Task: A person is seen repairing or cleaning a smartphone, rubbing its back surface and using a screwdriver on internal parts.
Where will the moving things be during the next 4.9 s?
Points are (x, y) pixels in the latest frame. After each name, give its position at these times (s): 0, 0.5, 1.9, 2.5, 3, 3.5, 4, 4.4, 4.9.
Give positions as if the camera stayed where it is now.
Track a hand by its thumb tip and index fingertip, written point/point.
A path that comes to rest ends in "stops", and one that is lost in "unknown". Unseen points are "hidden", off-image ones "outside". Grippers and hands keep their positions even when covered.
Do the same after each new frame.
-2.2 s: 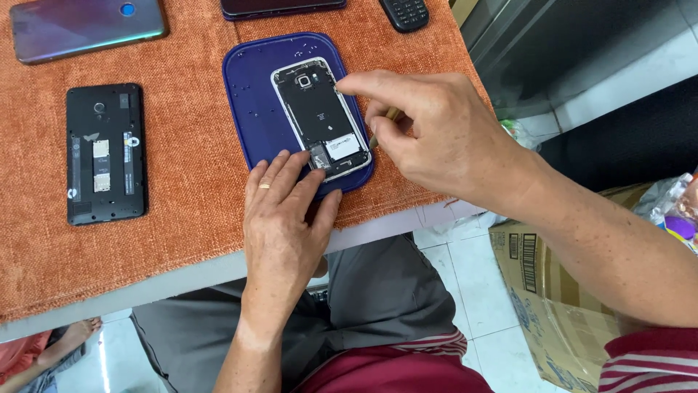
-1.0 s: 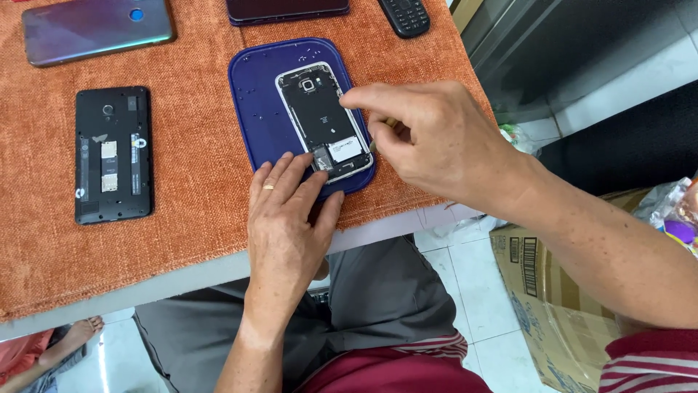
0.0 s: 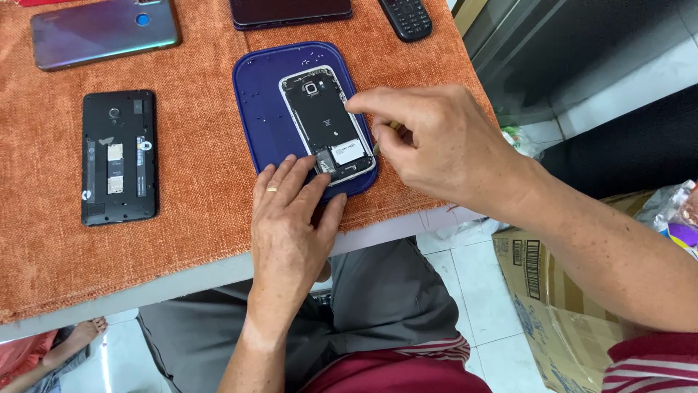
gold precision screwdriver: (394, 127) (380, 130) hidden (391, 122) (388, 114) (423, 108) stops
right hand: (383, 120)/(350, 103) (383, 129)/(330, 91) (377, 117)/(341, 97) (386, 119)/(346, 93) (369, 124)/(371, 115) (394, 123)/(390, 122) stops

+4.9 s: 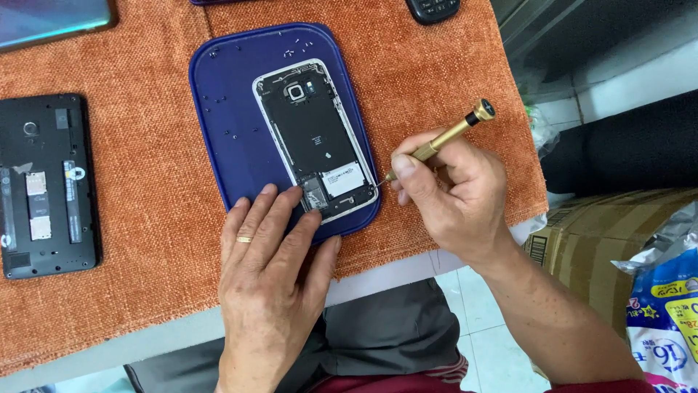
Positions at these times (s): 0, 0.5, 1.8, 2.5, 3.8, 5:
gold precision screwdriver: (437, 143) (432, 145) outside (414, 13) (384, 195) (337, 193)
left hand: (336, 236)/(317, 216) (336, 236)/(317, 216) (287, 78)/(272, 40) outside (311, 253)/(311, 231) (301, 258)/(289, 231)
right hand: (400, 159)/(396, 155) (399, 160)/(390, 160) outside (369, 14)/(364, 48) (342, 192)/(352, 204) (327, 212)/(313, 202)

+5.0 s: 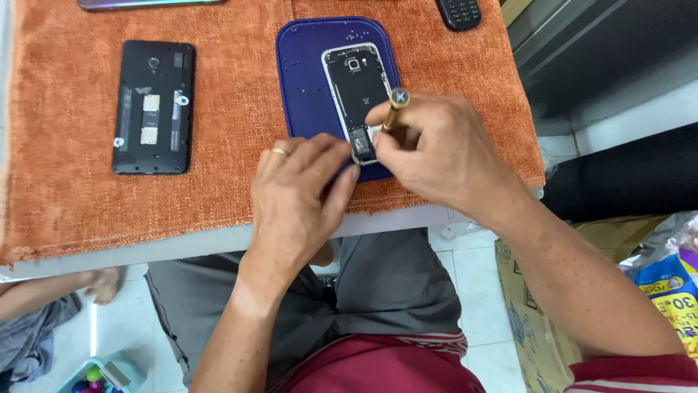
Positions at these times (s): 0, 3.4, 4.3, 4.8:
gold precision screwdriver: (390, 118) (364, 129) (360, 139) (371, 135)
left hand: (356, 167)/(350, 145) (385, 133)/(391, 127) (376, 143)/(370, 130) (350, 131)/(374, 123)
right hand: (381, 132)/(371, 125) (387, 47)/(388, 43) (367, 81)/(368, 74) (358, 105)/(359, 98)

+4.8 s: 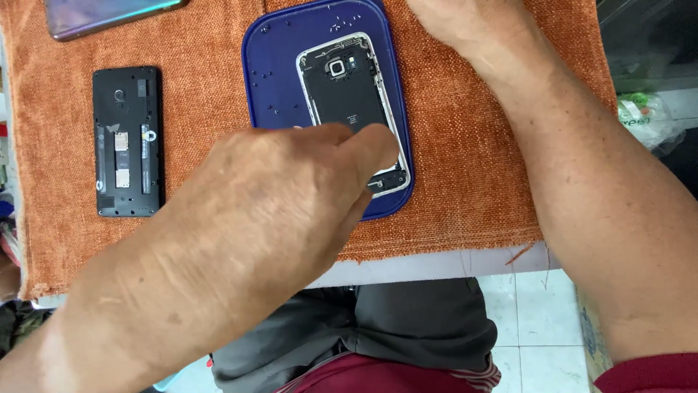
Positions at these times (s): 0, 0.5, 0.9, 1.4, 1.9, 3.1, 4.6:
gold precision screwdriver: (346, 198) (355, 200) (364, 201) (353, 230) (363, 187) hidden hidden
left hand: (319, 193)/(348, 184) (364, 178)/(365, 150) (360, 213)/(370, 222) (400, 209)/(409, 173) (395, 186)/(387, 134) (364, 201)/(389, 160) (348, 195)/(385, 176)
right hand: (388, 93)/(389, 83) (370, 50)/(371, 34) (370, 46)/(372, 24) (389, 81)/(370, 22) (386, 83)/(372, 20) (388, 84)/(378, 29) (388, 78)/(378, 27)

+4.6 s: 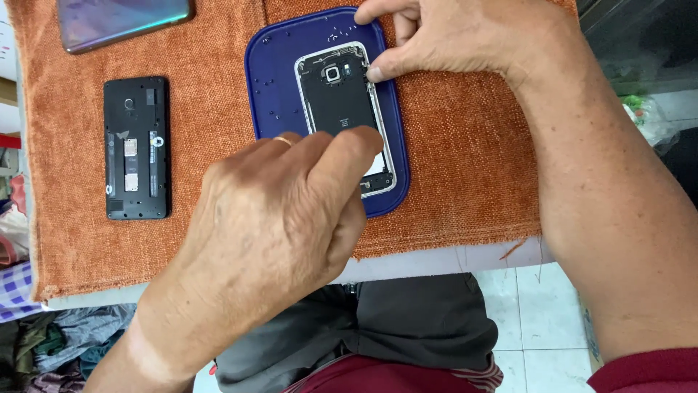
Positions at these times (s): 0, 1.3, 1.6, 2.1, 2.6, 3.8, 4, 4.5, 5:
left hand: (327, 176)/(359, 156) (320, 191)/(376, 159) (326, 173)/(330, 204) (312, 185)/(343, 202) (338, 155)/(334, 204) (355, 175)/(328, 186) (308, 171)/(335, 203) (352, 175)/(353, 154) (341, 195)/(364, 151)
right hand: (371, 73)/(360, 26) (369, 66)/(358, 27) (370, 63)/(359, 25) (370, 59)/(359, 26) (371, 57)/(359, 28) (368, 52)/(358, 24) (369, 55)/(357, 25) (367, 52)/(357, 25) (363, 53)/(356, 26)

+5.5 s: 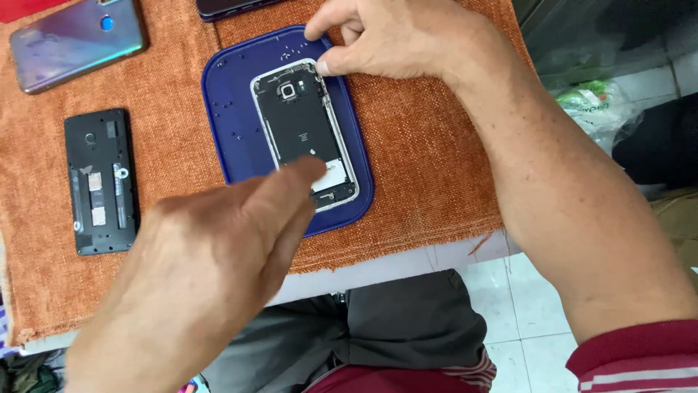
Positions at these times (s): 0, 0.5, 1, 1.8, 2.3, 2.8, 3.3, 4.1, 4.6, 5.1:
left hand: (304, 212)/(315, 173) (301, 189)/(301, 164) (304, 188)/(299, 175) (301, 191)/(277, 200) (258, 214)/(319, 179) (292, 211)/(314, 174) (304, 188)/(298, 165) (300, 199)/(295, 157) (288, 213)/(304, 153) (292, 201)/(305, 174)

